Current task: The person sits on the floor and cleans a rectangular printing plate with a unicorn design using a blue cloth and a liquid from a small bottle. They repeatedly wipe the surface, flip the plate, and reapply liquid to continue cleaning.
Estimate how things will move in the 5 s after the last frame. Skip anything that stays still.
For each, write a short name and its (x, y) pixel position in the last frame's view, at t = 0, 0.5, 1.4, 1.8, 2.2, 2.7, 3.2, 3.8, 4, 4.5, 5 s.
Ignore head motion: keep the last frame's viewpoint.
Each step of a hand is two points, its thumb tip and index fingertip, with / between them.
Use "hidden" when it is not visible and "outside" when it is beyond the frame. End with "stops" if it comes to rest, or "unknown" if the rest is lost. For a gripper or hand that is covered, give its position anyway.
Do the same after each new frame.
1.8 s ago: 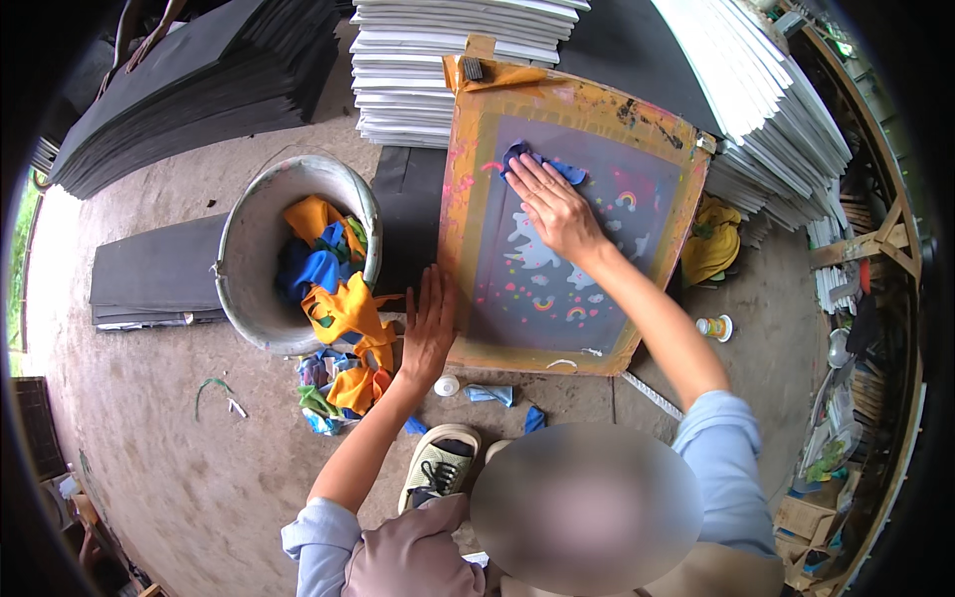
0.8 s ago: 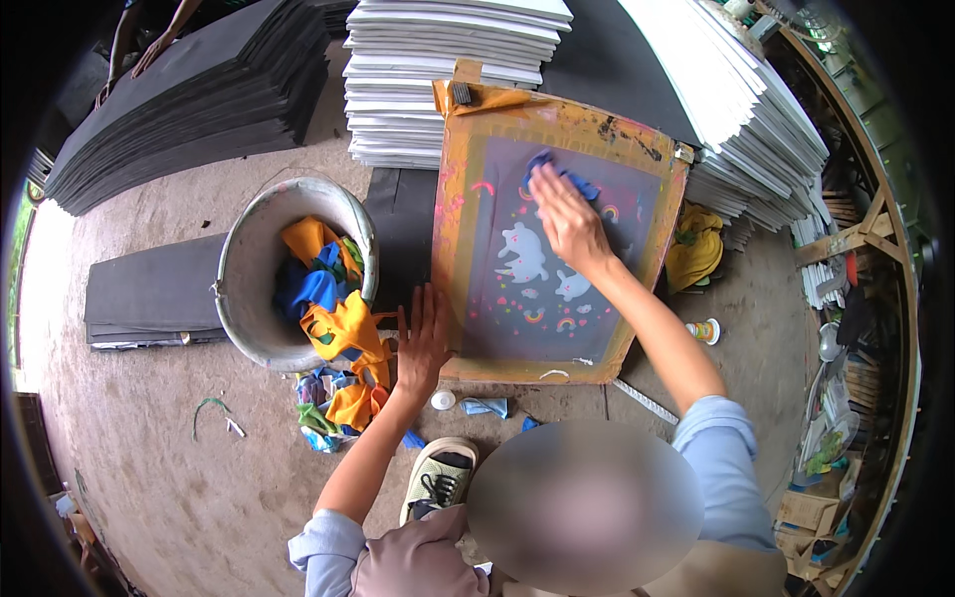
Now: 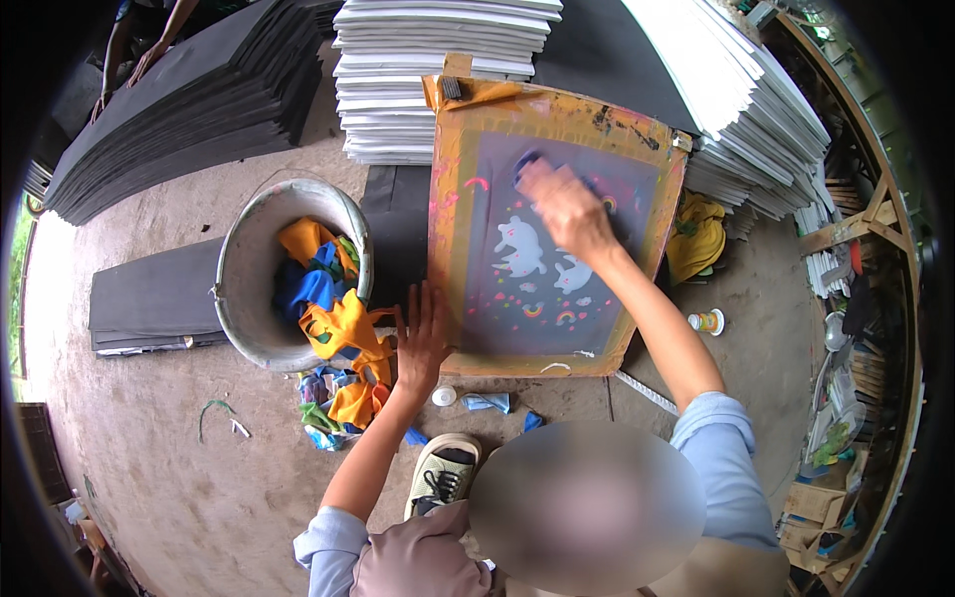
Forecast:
small dark blue wiping cloth: (531, 164) (522, 161) (553, 140) (566, 142) (536, 139) (485, 236) (526, 128) (482, 236) (488, 272) (490, 405) (490, 405)
right hand: (538, 201)/(528, 173) (540, 195)/(529, 168) (541, 190)/(530, 161) (569, 145)/(566, 124) (524, 194)/(519, 156) (508, 241)/(491, 214) (522, 172)/(516, 138) (507, 252)/(486, 223) (516, 285)/(494, 267) (488, 303)/(478, 293) (330, 289)/(334, 276)

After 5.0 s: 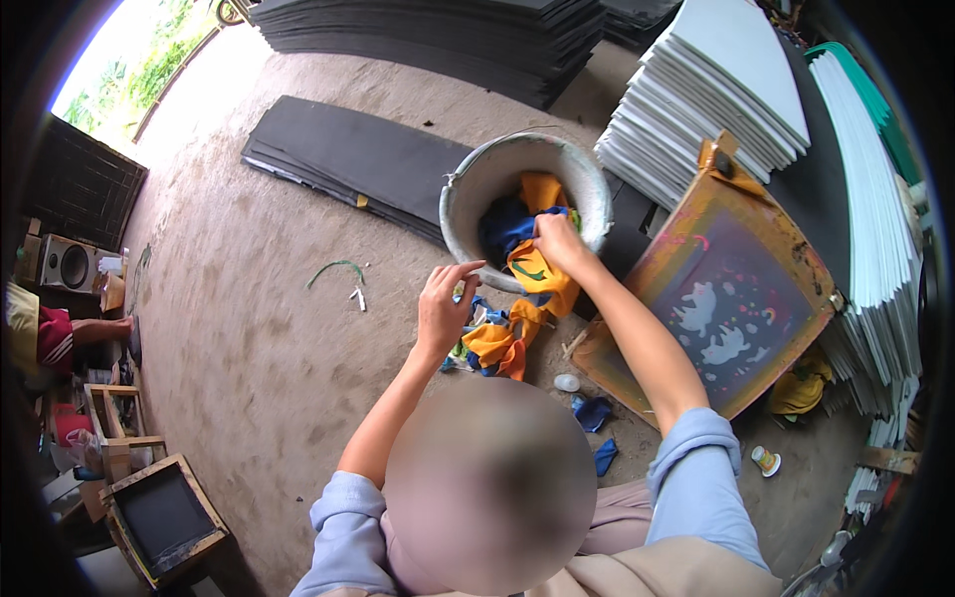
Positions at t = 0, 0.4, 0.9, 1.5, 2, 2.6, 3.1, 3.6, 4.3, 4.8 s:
bright blue fabric piece: (521, 231) (509, 232) (526, 221) (632, 367) (640, 403) (563, 515) (524, 440) (451, 366) (466, 356) (409, 386)
blue utility knife: (508, 399) (508, 399) (508, 399) (508, 399) (508, 399) (508, 399) (508, 399) (508, 399) (538, 373) (568, 345)
left hand: (472, 281)/(475, 265) (473, 265)/(474, 250) (516, 209)/(516, 197) (668, 331)/(645, 306) (695, 378)/(674, 375) (559, 493)/(538, 436) (504, 411)/(526, 403) (443, 365)/(460, 354) (466, 359)/(477, 337) (419, 361)/(429, 332)
right hand: (524, 243)/(532, 235) (538, 199)/(532, 190) (591, 188)/(588, 174) (670, 353)/(663, 318) (656, 412)/(680, 371) (614, 453)/(613, 418) (548, 385)/(545, 366) (521, 381)/(526, 370) (543, 406)/(550, 367) (534, 340)/(530, 321)

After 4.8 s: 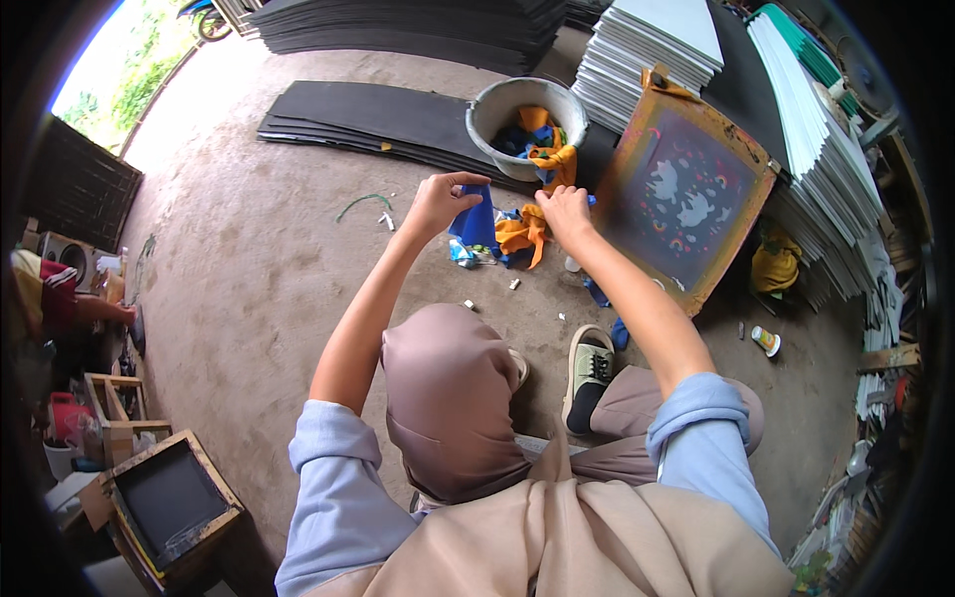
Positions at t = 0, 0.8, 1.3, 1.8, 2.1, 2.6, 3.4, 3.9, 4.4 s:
bright blue fabric piece: (475, 218) (552, 204) (567, 223) (565, 220) (569, 227) (575, 225) (570, 236) (557, 208) (619, 237)
blue utility knife: (585, 200) (639, 220) (629, 222) (627, 237) (619, 236) (619, 233) (612, 245) (674, 215) (670, 190)
left hand: (481, 201)/(488, 178) (561, 196)/(571, 170) (575, 209)/(588, 182) (570, 213)/(587, 187) (567, 211)/(584, 187) (577, 213)/(594, 193) (573, 219)/(592, 205) (566, 203)/(585, 185) (625, 210)/(642, 193)
right hand: (557, 213)/(552, 198) (646, 239)/(635, 196) (652, 254)/(622, 208) (638, 262)/(607, 212) (629, 258)/(605, 211) (629, 257)/(602, 209) (624, 265)/(601, 220) (669, 235)/(663, 203) (647, 201)/(645, 193)

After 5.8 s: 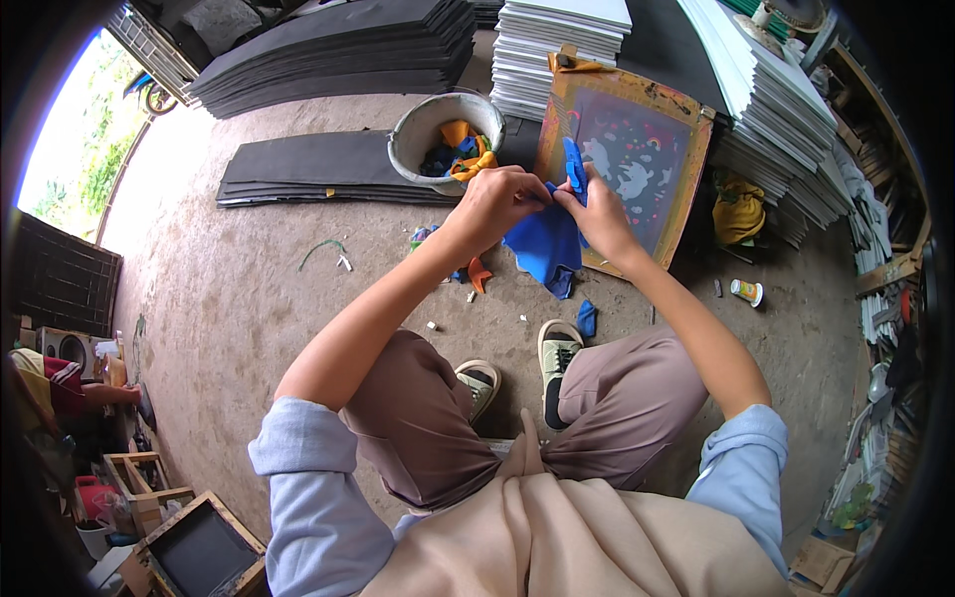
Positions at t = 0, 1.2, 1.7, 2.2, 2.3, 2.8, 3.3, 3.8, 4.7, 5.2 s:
bright blue fabric piece: (543, 239) (478, 196) (495, 215) (502, 233) (506, 233) (504, 243) (512, 239) (518, 199) (542, 217) (554, 212)
blue utility knife: (575, 170) (561, 215) (539, 215) (532, 231) (532, 229) (530, 241) (540, 243) (583, 191) (580, 163) (597, 155)
left hand: (539, 206)/(548, 197) (483, 188)/(498, 166) (489, 197)/(511, 177) (497, 211)/(518, 194) (498, 212)/(520, 195) (497, 219)/(520, 204) (509, 209)/(531, 192) (517, 178)/(531, 169) (542, 211)/(532, 185) (549, 208)/(539, 195)
right hand: (556, 190)/(570, 183) (565, 232)/(577, 213) (544, 232)/(558, 221) (536, 246)/(552, 240) (534, 243)/(550, 237) (532, 253)/(545, 246) (534, 266)/(545, 258) (553, 201)/(579, 212) (560, 190)/(572, 172) (575, 182)/(589, 165)

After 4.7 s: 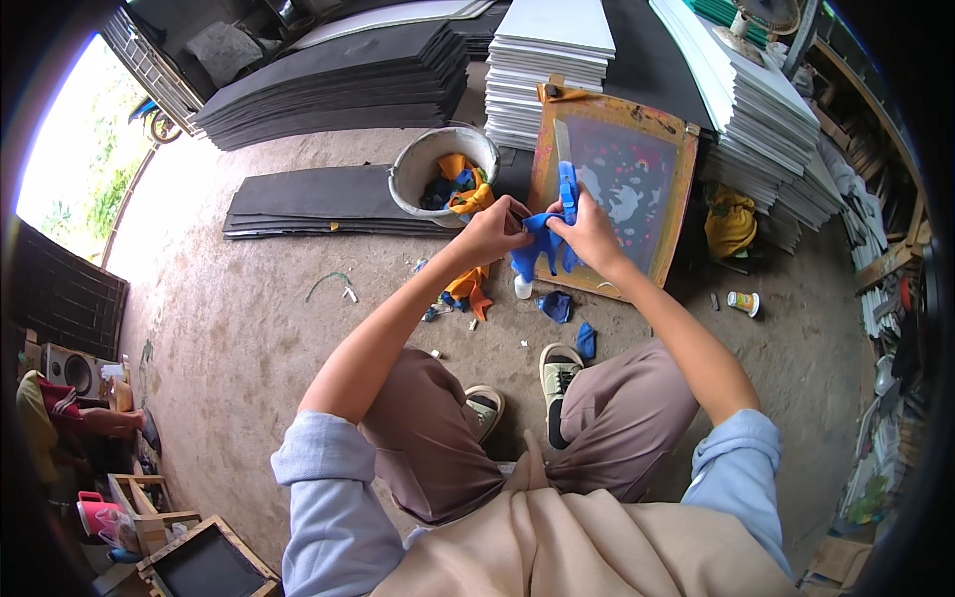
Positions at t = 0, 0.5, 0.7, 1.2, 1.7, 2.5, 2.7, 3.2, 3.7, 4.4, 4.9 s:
bright blue fabric piece: (534, 245) (545, 239) (548, 241) (540, 249) (496, 214) (500, 223) (504, 237) (503, 249) (494, 228) (511, 248) (541, 256)
blue utility knife: (567, 191) (583, 183) (593, 184) (582, 187) (575, 208) (537, 229) (530, 236) (522, 256) (527, 263) (548, 241) (559, 242)
left hand: (534, 239)/(523, 214) (540, 236)/(530, 224) (533, 225)/(525, 214) (538, 220)/(536, 213) (499, 206)/(512, 186) (496, 213)/(516, 190) (501, 225)/(526, 204) (493, 228)/(518, 214) (478, 211)/(501, 188) (504, 221)/(500, 220) (554, 248)/(537, 250)
right hand: (549, 218)/(560, 200) (563, 209)/(576, 193) (572, 210)/(584, 192) (566, 216)/(576, 193) (572, 221)/(586, 214) (539, 243)/(554, 236) (541, 252)/(549, 246) (533, 272)/(541, 268) (528, 273)/(543, 275) (564, 257)/(567, 252) (574, 257)/(576, 253)

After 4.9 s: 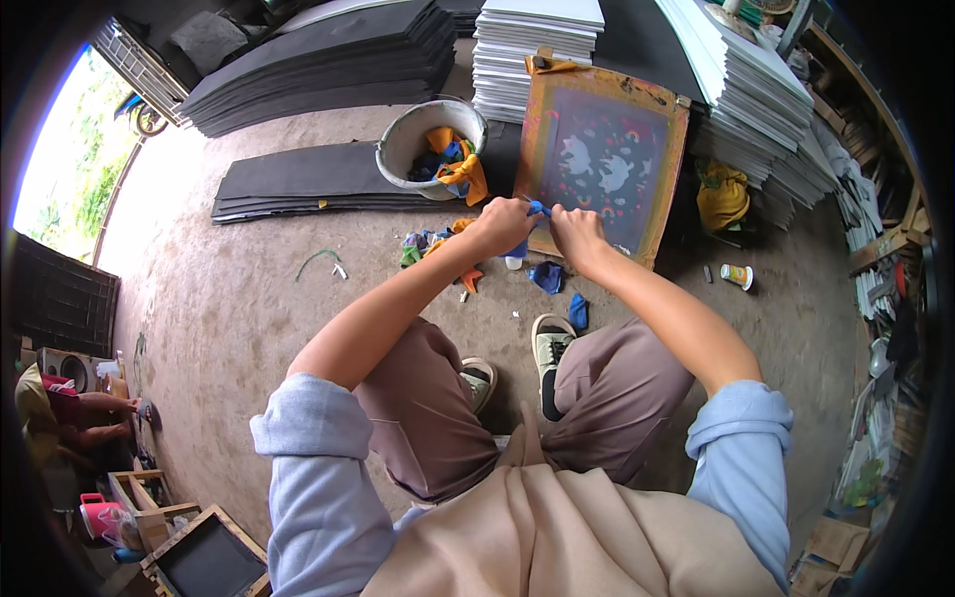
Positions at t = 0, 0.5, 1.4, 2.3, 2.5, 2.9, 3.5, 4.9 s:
bright blue fabric piece: (527, 224) (517, 219) (490, 186) (503, 211) (510, 207) (521, 210) (505, 212) (485, 195)
blue utility knife: (545, 210) (544, 203) (551, 170) (526, 164) (528, 160) (557, 163) (561, 170) (553, 157)
left hand: (539, 215)/(522, 218) (511, 201)/(500, 210) (493, 162)/(487, 180) (499, 160)/(484, 164) (495, 155)/(479, 163) (496, 176)/(466, 154) (514, 186)/(516, 179) (481, 179)/(492, 169)
right hand: (561, 225)/(562, 221) (557, 216)/(559, 209) (519, 193)/(543, 192) (507, 186)/(520, 184) (508, 181)/(519, 179) (531, 181)/(542, 182) (536, 192)/(538, 180) (543, 171)/(554, 171)

